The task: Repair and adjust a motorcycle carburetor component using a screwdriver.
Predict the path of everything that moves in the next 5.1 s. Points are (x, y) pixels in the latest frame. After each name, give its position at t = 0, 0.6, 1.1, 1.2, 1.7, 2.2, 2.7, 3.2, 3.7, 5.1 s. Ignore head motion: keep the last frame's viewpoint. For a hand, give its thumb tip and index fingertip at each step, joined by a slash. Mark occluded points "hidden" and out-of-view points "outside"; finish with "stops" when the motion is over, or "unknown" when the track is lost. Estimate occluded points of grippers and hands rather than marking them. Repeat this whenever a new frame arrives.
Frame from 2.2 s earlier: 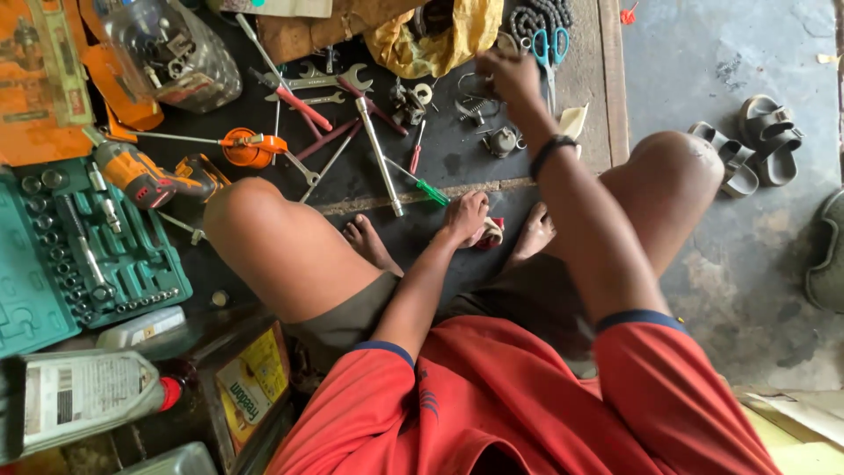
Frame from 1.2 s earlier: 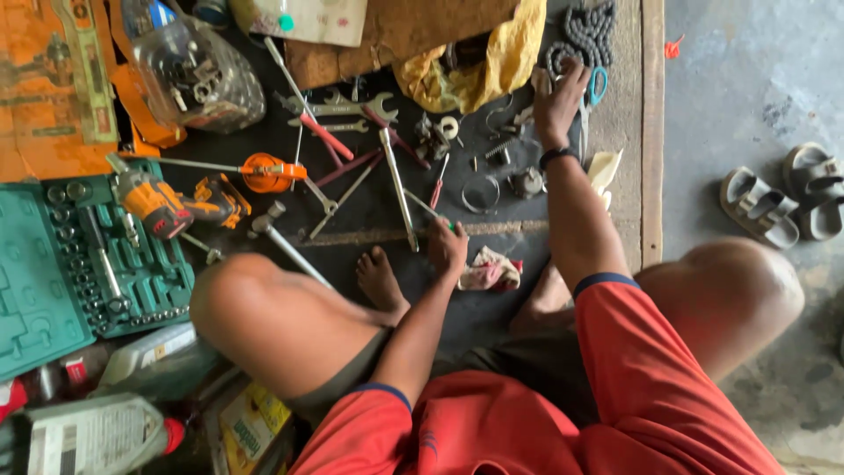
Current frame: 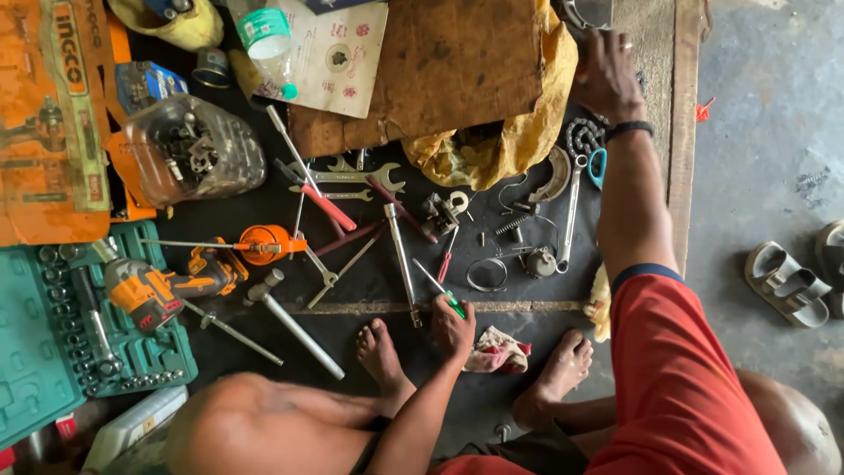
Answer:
green screwdriver handle: (455, 305) (447, 295) (417, 325) (426, 371) (425, 379) (467, 444) (498, 458) (530, 471) (562, 397) (476, 463)
steel screwdriver shaft: (429, 276) (425, 284) (379, 320) (419, 385) (417, 430) outside hidden hidden hidden hidden
black turn signal with amber lens: hidden (638, 56) (596, 220) (583, 272) (586, 386) (492, 396) (484, 420) (466, 437) (420, 389) (466, 449)
left hand: (462, 300)/(448, 298) (442, 280)/(440, 276) (454, 289)/(387, 227) (478, 332)/(396, 256) (521, 368)/(480, 309) (543, 427)/(501, 363) (498, 455)/(509, 398) (455, 452)/(489, 372) (375, 387)/(427, 333) (471, 429)/(487, 382)
right hand: (590, 76)/(593, 28) (623, 65)/(667, 24) unknown

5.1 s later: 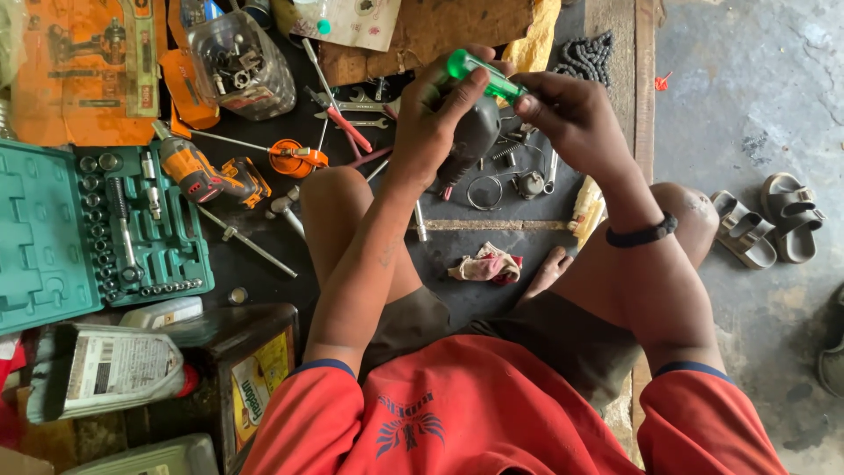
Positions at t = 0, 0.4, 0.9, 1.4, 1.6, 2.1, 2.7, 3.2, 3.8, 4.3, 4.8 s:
green screwdriver handle: (485, 77) (448, 59) (440, 56) (442, 59) (437, 59) (443, 66) (443, 67) (452, 79) (498, 116) (674, 44) (638, 44)
steel screwdriver shaft: hidden (578, 39) (587, 47) (583, 55) (571, 58) (561, 65) (555, 77) (549, 93) (551, 176) (571, 91) (543, 109)
black turn signal with amber lens: (472, 129) (452, 114) (448, 109) (450, 112) (446, 110) (456, 117) (459, 117) (463, 127) (488, 164) (472, 143) (466, 139)
left hand: (480, 77)/(491, 55) (440, 55)/(450, 40) (422, 46)/(439, 45) (427, 50)/(446, 54) (424, 50)/(444, 63) (434, 57)/(454, 58) (437, 56)/(451, 56) (447, 67)/(451, 70) (507, 106)/(498, 117) (446, 84)/(468, 104) (445, 94)/(460, 103)
right hand: (517, 103)/(512, 84) (556, 60)/(553, 77) (658, 33)/(653, 24) (644, 43)/(649, 36) (627, 54)/(639, 48) (590, 67)/(605, 58) (573, 76)/(595, 71) (554, 88)/(564, 86) (506, 138)/(507, 96) (674, 40)/(694, 10) (635, 43)/(634, 24)

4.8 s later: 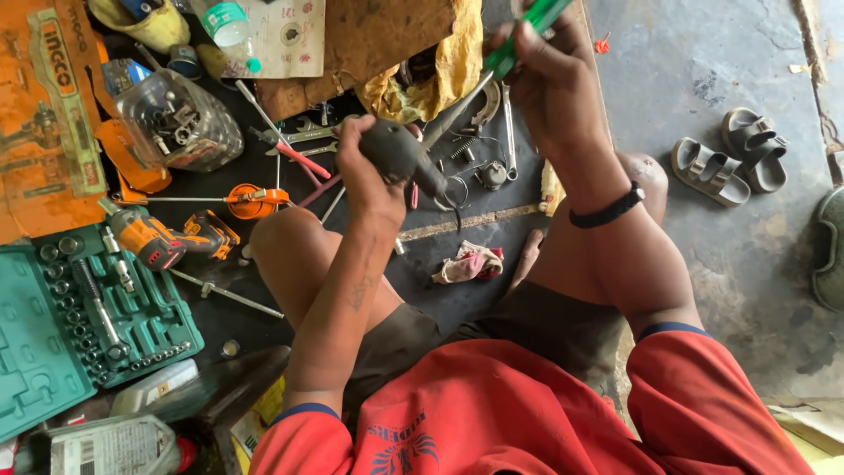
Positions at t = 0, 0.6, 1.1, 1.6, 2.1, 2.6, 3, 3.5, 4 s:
green screwdriver handle: (527, 32) (536, 58) (539, 87) (496, 123) (514, 147) (510, 168) (519, 162) (516, 139) (526, 131)
steel screwdriver shaft: (458, 111) (425, 114) (419, 127) (385, 139) (410, 157) (419, 166) (417, 164) (422, 152) (424, 150)
black turn signal with amber lens: (397, 153) (390, 151) (383, 155) (339, 152) (354, 170) (365, 170) (364, 172) (369, 169) (372, 167)
left hand: (364, 116)/(383, 121) (356, 110)/(372, 116) (346, 115)/(368, 124) (282, 125)/(322, 124) (311, 140)/(344, 138) (331, 144)/(358, 143) (327, 145)/(354, 144) (335, 137)/(357, 142) (335, 135)/(357, 141)
right hand: (523, 32)/(521, 14) (507, 76)/(599, 11) (500, 105)/(594, 54) (492, 114)/(501, 97) (497, 161)/(477, 136) (491, 187)/(465, 150) (522, 163)/(511, 150) (553, 95)/(531, 96) (535, 105)/(533, 107)

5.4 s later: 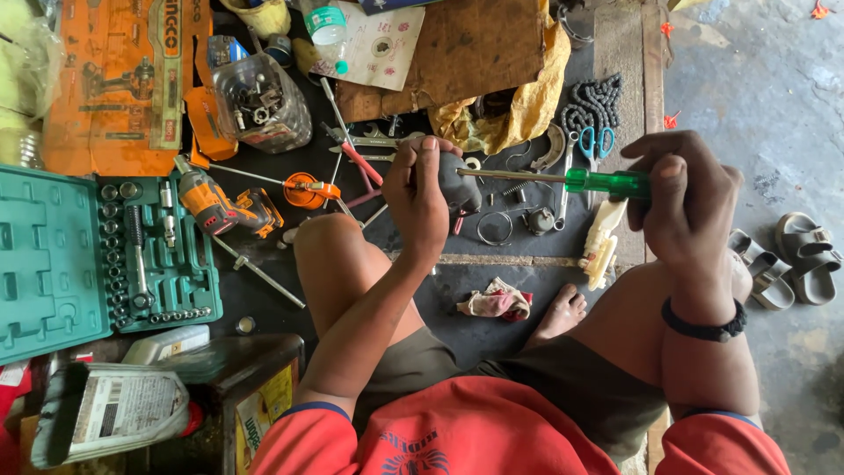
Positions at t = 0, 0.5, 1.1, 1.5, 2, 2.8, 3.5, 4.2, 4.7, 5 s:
right hand: (647, 153)/(633, 160) (646, 157)/(638, 152) (623, 157)/(623, 159) (623, 164)/(625, 157) (633, 160)/(619, 162) (616, 166)/(627, 170) (615, 172)/(630, 158) (650, 158)/(636, 166) (651, 153)/(648, 148) (634, 158)/(638, 156)

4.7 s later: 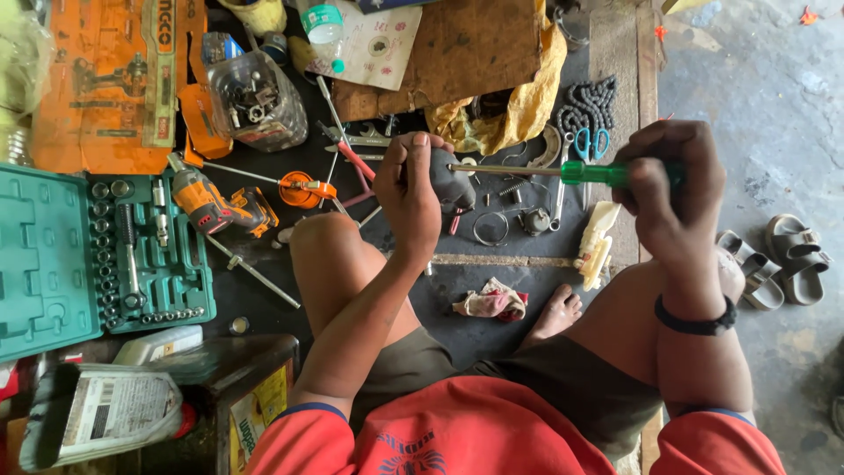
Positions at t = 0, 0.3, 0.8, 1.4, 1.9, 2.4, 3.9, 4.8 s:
right hand: (645, 153)/(642, 148) (629, 158)/(633, 156) (630, 156)/(631, 157) (610, 172)/(632, 166) (631, 170)/(631, 166) (634, 162)/(622, 164) (623, 155)/(615, 164) (608, 179)/(608, 167)

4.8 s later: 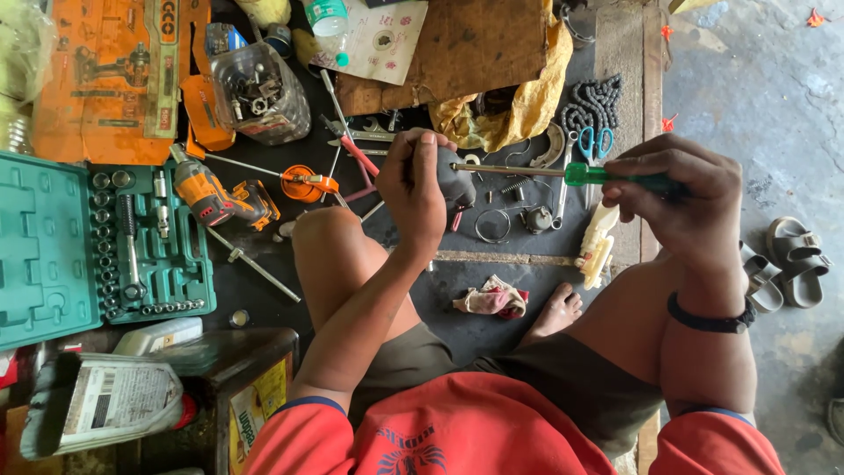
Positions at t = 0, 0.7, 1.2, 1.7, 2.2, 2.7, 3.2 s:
green screwdriver handle: (622, 178) (619, 181) (615, 184) (624, 178) (620, 187) (619, 196) (616, 203)
steel screwdriver shaft: (509, 170) (508, 171) (507, 172) (513, 172) (511, 174) (519, 181) (520, 186)
left hand: (428, 136)/(441, 143) (426, 137)/(439, 143) (425, 135)/(438, 142) (428, 137)/(441, 144) (433, 138)/(443, 144) (443, 142)/(450, 151) (449, 143)/(454, 155)
right hand: (613, 176)/(613, 165) (640, 161)/(621, 159) (620, 169)/(613, 154) (610, 181)/(621, 162) (590, 199)/(595, 170) (592, 203)/(584, 178) (590, 215)/(572, 189)

